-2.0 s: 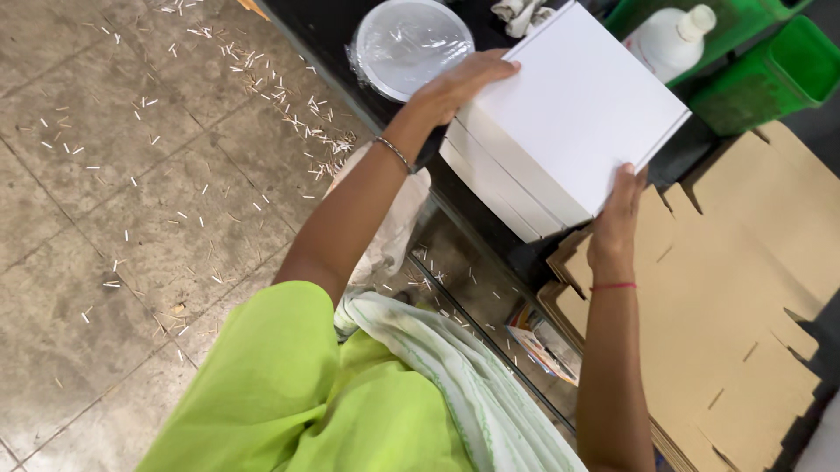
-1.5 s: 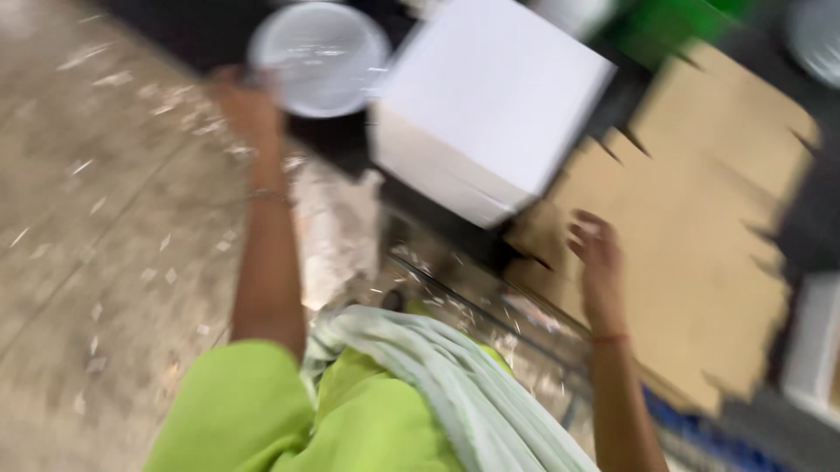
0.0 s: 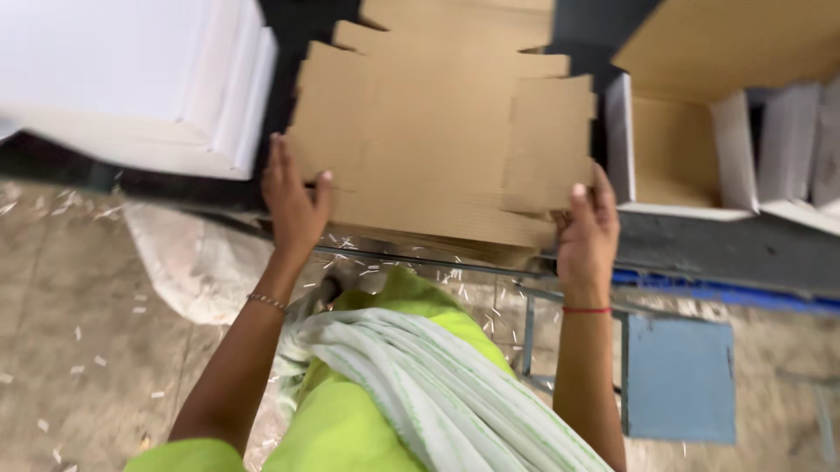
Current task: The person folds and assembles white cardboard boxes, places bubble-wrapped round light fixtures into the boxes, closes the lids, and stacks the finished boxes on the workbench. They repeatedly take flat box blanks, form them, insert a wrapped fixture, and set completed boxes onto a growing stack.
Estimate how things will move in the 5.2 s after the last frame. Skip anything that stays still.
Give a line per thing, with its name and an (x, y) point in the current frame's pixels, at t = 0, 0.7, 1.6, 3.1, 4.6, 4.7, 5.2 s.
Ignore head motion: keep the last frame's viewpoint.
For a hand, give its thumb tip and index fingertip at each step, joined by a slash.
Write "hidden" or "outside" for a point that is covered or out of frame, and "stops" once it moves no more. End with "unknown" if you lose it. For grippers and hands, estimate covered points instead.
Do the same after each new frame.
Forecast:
foldable white and brown cardboard box: (440, 125) (443, 138) (458, 145) (441, 159) (436, 141) stops
left hand: (327, 174)/(280, 136) (318, 158)/(322, 144) (400, 89)/(376, 84) (390, 37)/(396, 50) (310, 32)/(343, 36) (344, 10)/(372, 16) (358, 18)/(394, 48)
right hand: (572, 196)/(583, 172) (551, 204)/(561, 184) (542, 103)/(512, 116) (538, 76)/(510, 106) (444, 223)/(436, 213) (446, 222)/(435, 212) (439, 223)/(434, 212)

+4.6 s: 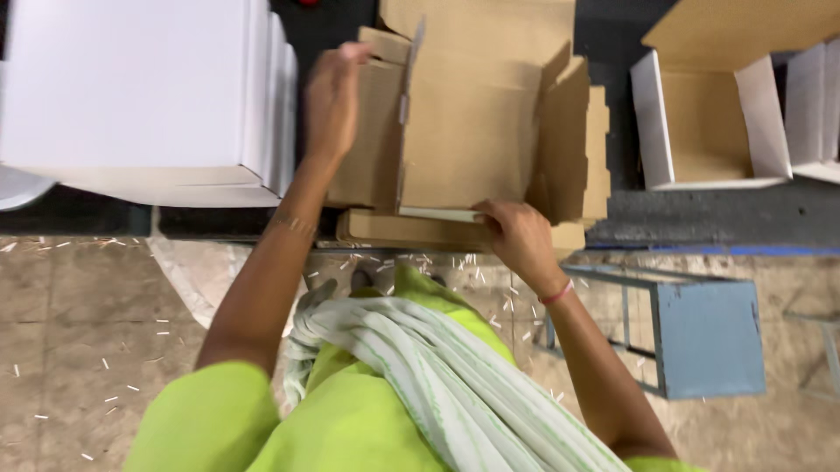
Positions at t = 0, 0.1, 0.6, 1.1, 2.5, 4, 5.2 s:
foldable white and brown cardboard box: (472, 138) (475, 130) (473, 134) (474, 136) (492, 124) (464, 106) (492, 87)
left hand: (349, 44)/(374, 41) (369, 12)/(391, 12) (381, 18)/(416, 44) (409, 52)/(390, 8) (414, 100)/(392, 78) (438, 183)/(452, 171) (485, 173)/(465, 163)
right hand: (487, 219)/(478, 210) (489, 217)/(476, 209) (482, 219)/(476, 210) (481, 214)/(464, 199) (440, 217)/(459, 186) (578, 158)/(573, 134) (576, 162)/(543, 148)

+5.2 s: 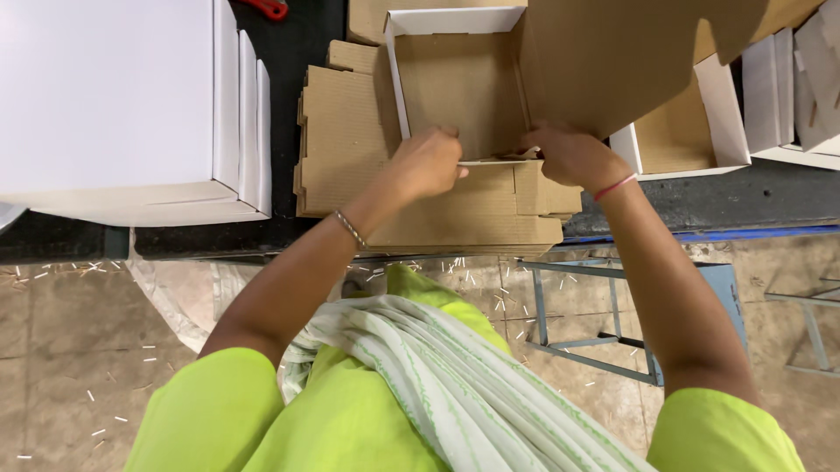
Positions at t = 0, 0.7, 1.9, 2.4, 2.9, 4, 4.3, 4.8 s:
foldable white and brown cardboard box: (466, 92) (467, 81) (442, 86) (461, 104) (449, 112) (439, 134) (439, 147) (436, 134)
plastic-wrapped round white light fixture: (8, 215) (8, 215) (8, 215) (8, 215) (14, 145) (109, 83) (445, 127) (437, 134)
left hand: (465, 174)/(445, 166) (464, 154)/(452, 145) (460, 154)/(445, 147) (474, 163)/(461, 105) (18, 168)/outside (115, 157)/(68, 103) (432, 151)/(466, 144) (410, 87)/(409, 67)
right hand: (552, 159)/(519, 147) (550, 137)/(533, 131) (467, 159)/(477, 132) (535, 116)/(522, 103) (462, 170)/(461, 163) (439, 200)/(434, 191) (474, 224)/(464, 211) (532, 146)/(531, 136)

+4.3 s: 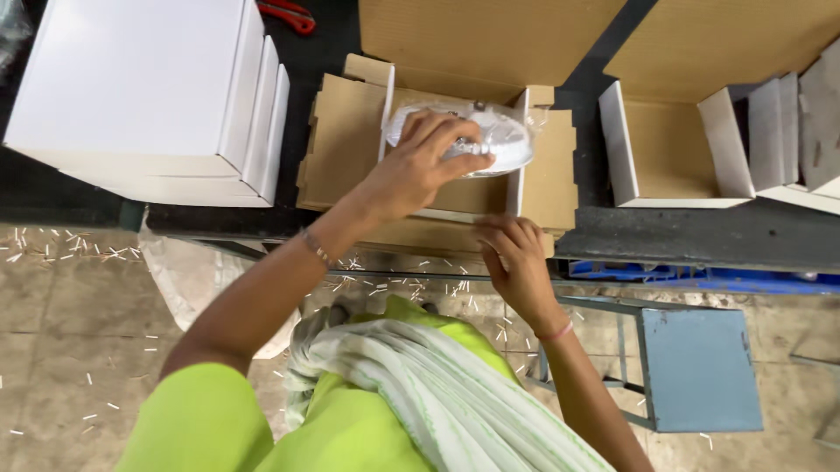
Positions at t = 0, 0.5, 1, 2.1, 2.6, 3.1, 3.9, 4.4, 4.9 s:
foldable white and brown cardboard box: (453, 164) (452, 150) (455, 149) (456, 152) (477, 69) (487, 63) (490, 57) (490, 60) (481, 168)
left hand: (444, 166)/(481, 160) (429, 100)/(430, 79) outside (399, 226)/(399, 159) (421, 26)/outside outside outside (427, 38)/(407, 6) (388, 193)/(422, 178)
right hand: (483, 248)/(474, 233) (554, 170)/(553, 160) (566, 43)/(595, 22) (506, 236)/(521, 178) (589, 50)/outside (625, 5)/(623, 10) (614, 15)/outside (595, 70)/(595, 64) (568, 149)/(533, 148)

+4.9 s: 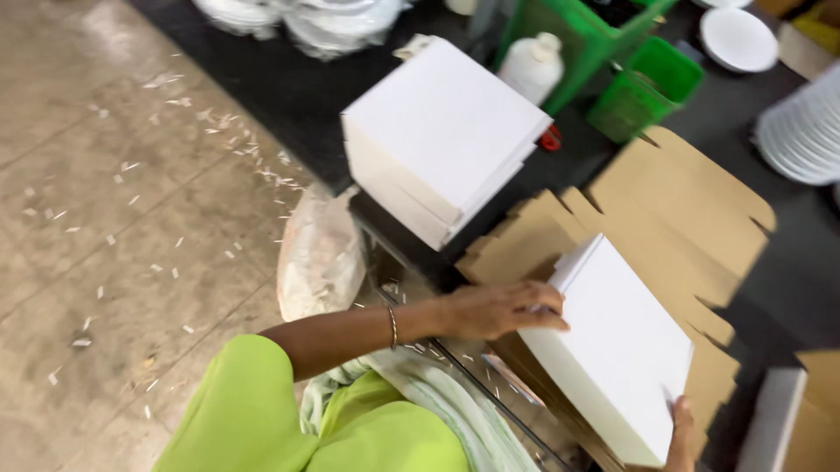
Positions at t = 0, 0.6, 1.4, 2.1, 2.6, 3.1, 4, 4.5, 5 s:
foldable white and brown cardboard box: (614, 347) (557, 120) (444, 121) (424, 107) stops
foldable white and brown cardboard box blank: (643, 243) (643, 243) (643, 243) (643, 243) (643, 243) (599, 328) (612, 327) (611, 320) (594, 326)
left hand: (528, 312)/(573, 330) (383, 100)/(409, 63) (347, 91)/(349, 76) (560, 275)/(556, 218) outside (499, 252)/(482, 217) (511, 285)/(520, 258) (576, 332)/(578, 291) (600, 224)/(576, 223)
right hand: (719, 402)/(675, 368) (630, 165)/(599, 142) (488, 183)/(523, 148) (577, 364)/(615, 347) outside (666, 438)/(696, 433) (671, 446)/(707, 429) (653, 379)/(632, 355) (683, 331)/(683, 335)

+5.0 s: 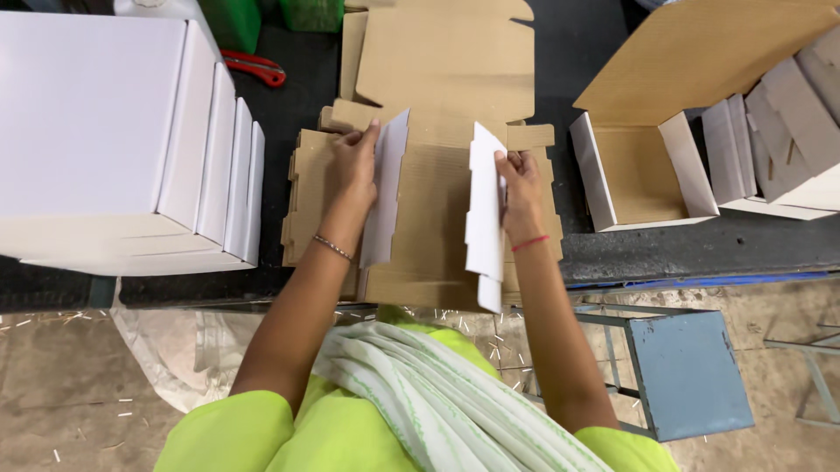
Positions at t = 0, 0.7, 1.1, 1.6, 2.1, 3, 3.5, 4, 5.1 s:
foldable white and brown cardboard box blank: (436, 203) (437, 204) (438, 209) (446, 209) (438, 206) (438, 200) (432, 198) (431, 201) (484, 170)
left hand: (375, 115)/(365, 128) (423, 142)/(416, 137) (386, 83)/(393, 124) (381, 321)/(374, 301) (383, 279)/(385, 250) (389, 74)/(391, 74) (372, 91)/(389, 115) (379, 132)/(370, 130) (462, 259)/(452, 222)
right hand: (497, 149)/(502, 151) (460, 161)/(473, 148) (537, 117)/(493, 140) (467, 331)/(476, 312) (429, 331)/(424, 296) (446, 275)/(434, 264) (448, 274)/(435, 263) (412, 282)/(369, 244) (478, 250)/(481, 230)

